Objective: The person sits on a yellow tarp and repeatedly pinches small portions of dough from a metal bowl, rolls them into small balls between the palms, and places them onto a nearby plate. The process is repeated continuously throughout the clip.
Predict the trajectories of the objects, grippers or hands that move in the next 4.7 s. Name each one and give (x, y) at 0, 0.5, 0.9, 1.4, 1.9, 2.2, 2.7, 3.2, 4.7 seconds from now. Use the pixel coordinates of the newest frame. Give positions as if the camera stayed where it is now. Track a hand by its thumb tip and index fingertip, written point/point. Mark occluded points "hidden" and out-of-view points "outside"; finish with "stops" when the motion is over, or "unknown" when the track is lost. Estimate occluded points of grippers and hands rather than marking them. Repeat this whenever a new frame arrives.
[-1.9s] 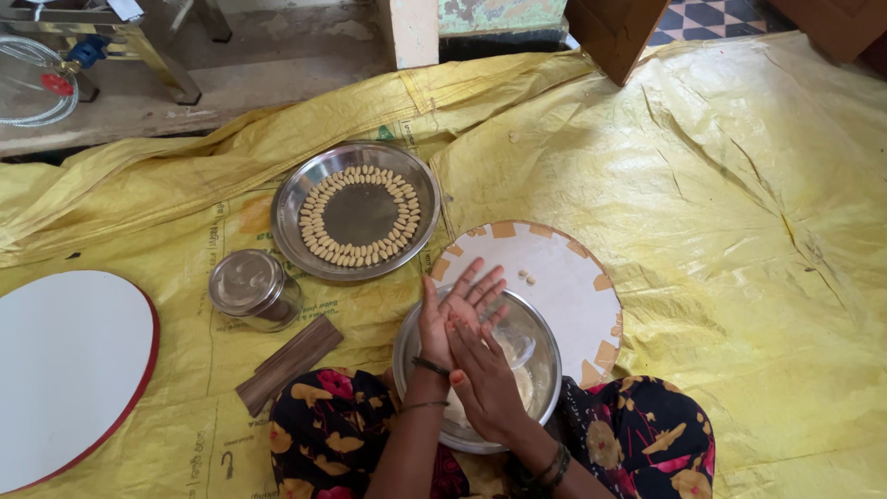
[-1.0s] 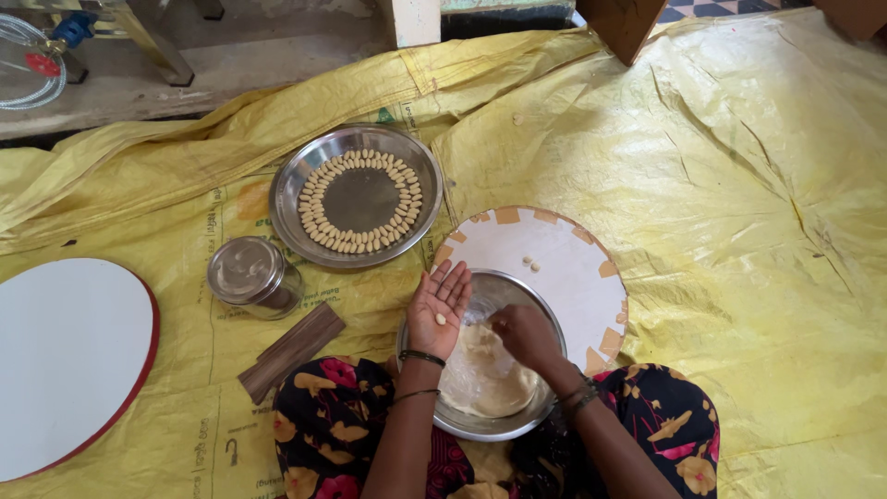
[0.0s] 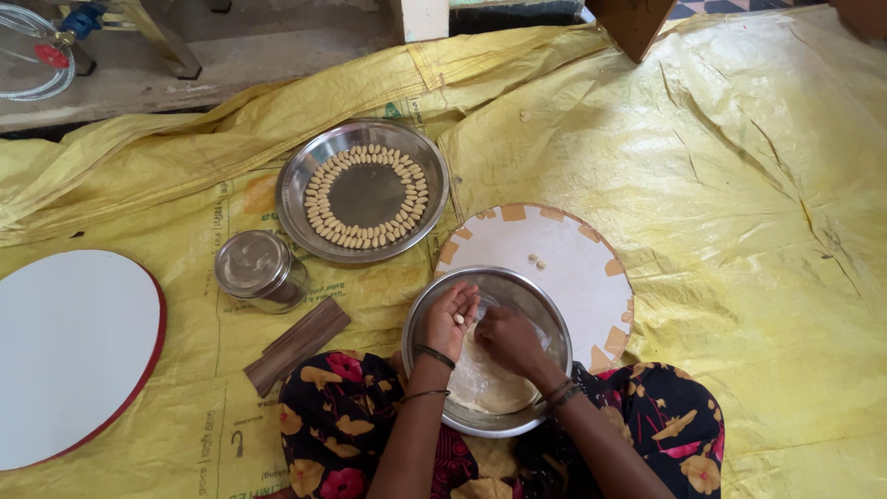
left hand: (453, 290)/(464, 285) (447, 279)/(474, 268) (430, 268)/(472, 251) (427, 265)/(477, 245) (420, 265)/(470, 241) (427, 263)/(477, 242) (429, 263)/(485, 244) (417, 264)/(474, 246) (425, 266)/(482, 245)
right hand: (480, 339)/(480, 338) (477, 321)/(468, 308) (464, 340)/(460, 313) (467, 346)/(463, 302) (457, 359)/(455, 310) (460, 360)/(459, 311) (468, 353)/(470, 304) (460, 352)/(453, 318) (452, 370)/(466, 309)

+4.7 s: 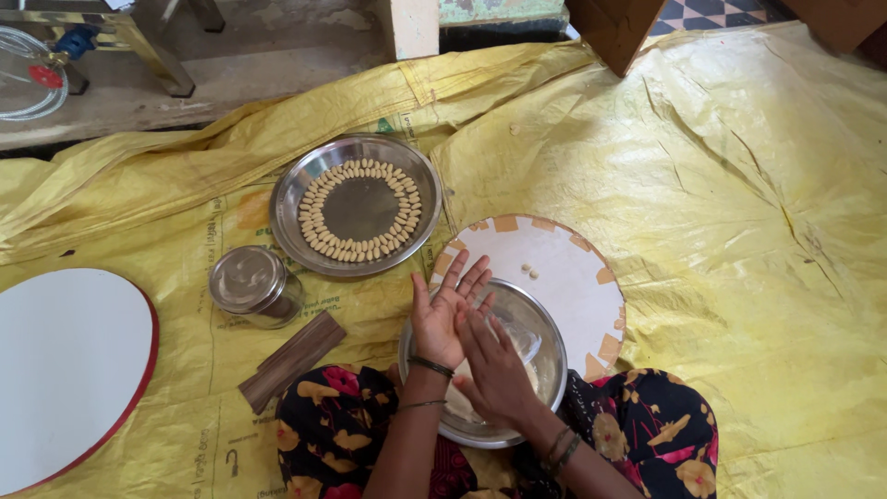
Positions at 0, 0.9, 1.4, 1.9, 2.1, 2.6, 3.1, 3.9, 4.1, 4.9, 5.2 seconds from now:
steel mixing bowl with dough: (482, 362) (482, 362) (482, 362) (482, 362) (482, 362) (482, 362) (482, 362) (472, 348) (470, 347) (458, 341) (462, 349)
left hand: (414, 275)/(469, 253) (419, 274)/(477, 254) (413, 273)/(469, 255) (417, 277)/(471, 260) (427, 277)/(476, 263) (489, 298)/(490, 284) (510, 374)/(493, 320) (499, 363)/(488, 307) (498, 361)/(488, 307) (538, 328)/(527, 308) (532, 351)/(534, 320)
right hand: (443, 378)/(455, 316) (445, 362)/(458, 303) (441, 380)/(447, 317) (451, 360)/(459, 307) (454, 353)/(452, 312) (553, 286)/(552, 275) (540, 293)/(536, 281) (506, 324)/(506, 318) (495, 332)/(504, 318) (508, 343)/(512, 323) (510, 356)/(510, 358)

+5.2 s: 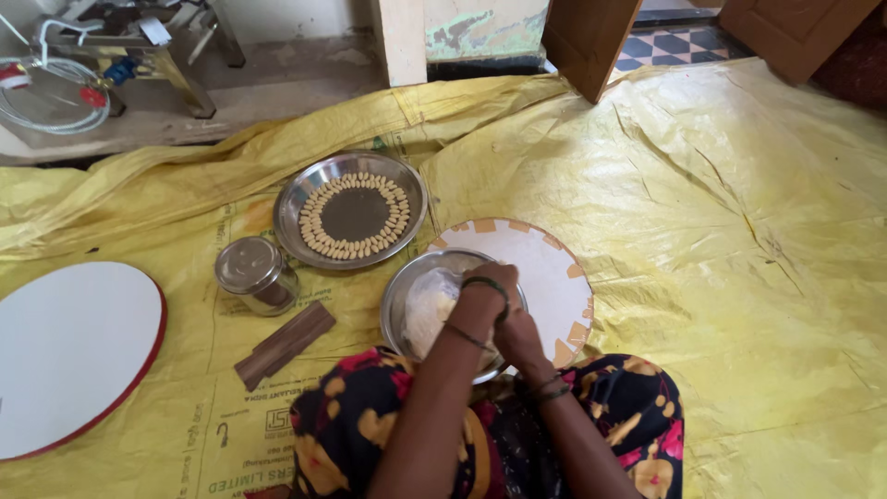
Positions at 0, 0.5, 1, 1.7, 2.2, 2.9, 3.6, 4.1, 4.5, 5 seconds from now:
left hand: (509, 305)/(513, 282) (476, 314)/(482, 299) (482, 325)/(479, 291) (491, 317)/(471, 280) (484, 320)/(469, 275) (475, 315)/(469, 279) (480, 299)/(480, 287) (472, 267)/(478, 262) (479, 265)/(479, 258) (482, 269)/(481, 250)
right hand: (498, 326)/(499, 328) (502, 325)/(500, 326) (486, 312)/(487, 317) (484, 293)/(484, 285) (485, 303)/(474, 295) (483, 292)/(479, 290) (489, 289)/(484, 282) (494, 268)/(490, 261) stops

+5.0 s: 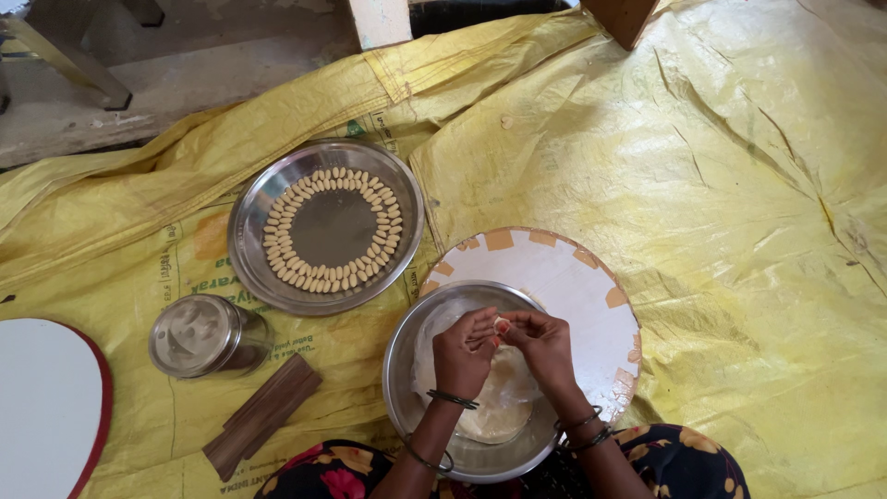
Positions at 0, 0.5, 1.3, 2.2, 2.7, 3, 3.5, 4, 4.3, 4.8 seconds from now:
left hand: (495, 335)/(491, 308) (487, 330)/(481, 303) (492, 327)/(477, 305) (488, 330)/(481, 310) (489, 329)/(473, 309) (480, 322)/(474, 302) (414, 294)/(468, 267) (404, 290)/(468, 264) (409, 290)/(475, 266) (401, 291)/(466, 263)
right hand: (503, 324)/(498, 316) (496, 336)/(493, 319) (499, 329)/(496, 320) (503, 331)/(494, 324) (501, 332)/(493, 320) (497, 331)/(495, 316) (465, 370)/(462, 326) (456, 394)/(442, 345) (453, 400)/(447, 341) (443, 393)/(455, 333)

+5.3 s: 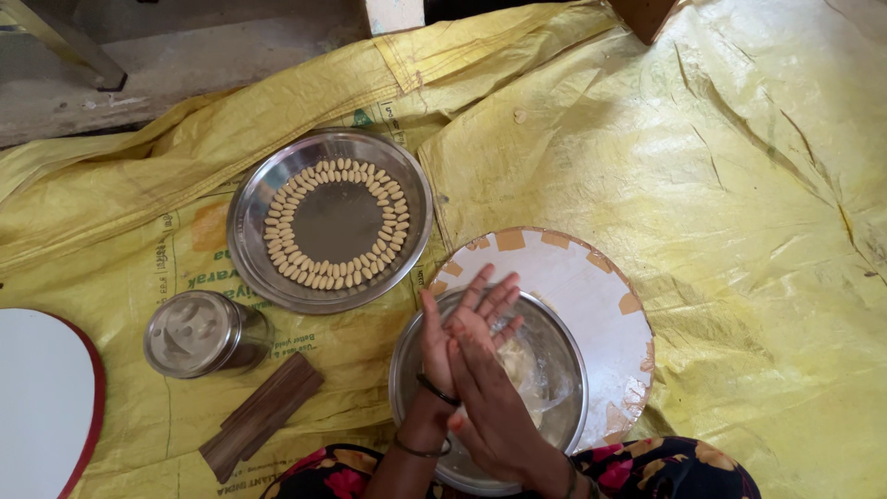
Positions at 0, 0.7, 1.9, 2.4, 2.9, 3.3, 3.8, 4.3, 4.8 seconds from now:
small dough ball: hidden hidden hidden hidden (596, 308) (553, 283) stops
left hand: (417, 293)/(487, 266) (413, 291)/(482, 263) (414, 292)/(482, 266) (408, 289)/(476, 264) (513, 357)/(511, 322) (520, 404)/(504, 319) (514, 398)/(494, 312) (495, 390)/(489, 312) (493, 385)/(490, 316)
right hand: (456, 408)/(459, 343) (447, 421)/(454, 347) (452, 399)/(470, 329) (473, 378)/(452, 344) (585, 310)/(583, 298) (579, 308)/(575, 291) (551, 317)/(549, 299) (492, 379)/(489, 361) (493, 372)/(494, 353)

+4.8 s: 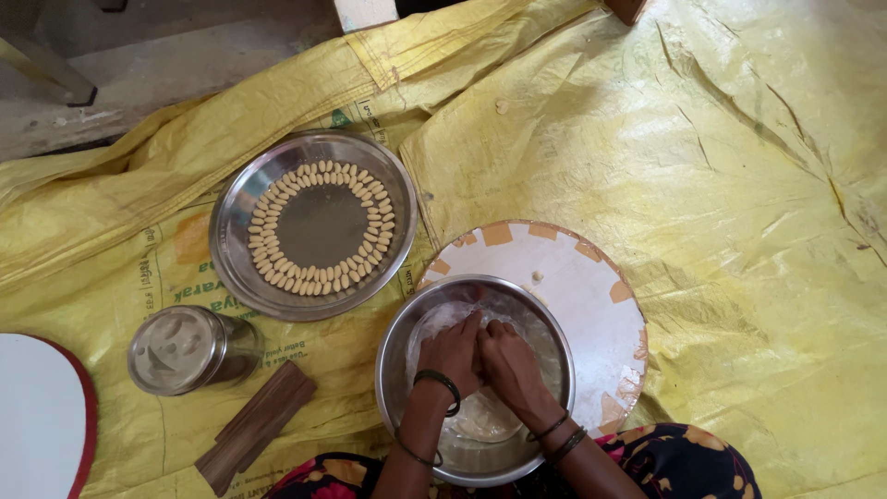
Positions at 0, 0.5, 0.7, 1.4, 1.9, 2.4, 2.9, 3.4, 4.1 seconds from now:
left hand: (484, 380)/(478, 310) (494, 377)/(481, 314) (496, 375)/(480, 315) (496, 364)/(482, 320) (497, 343)/(488, 331) (477, 319)/(486, 308) (491, 322)/(493, 311) (495, 328)/(493, 304) (458, 299)/(472, 279)
right hand: (484, 366)/(485, 348) (490, 366)/(489, 348) (490, 356)/(486, 335) (496, 358)/(484, 335) (502, 341)/(494, 329) (508, 321)/(501, 312) (506, 325)/(505, 314) (506, 323)/(501, 311) (497, 330)/(495, 312)

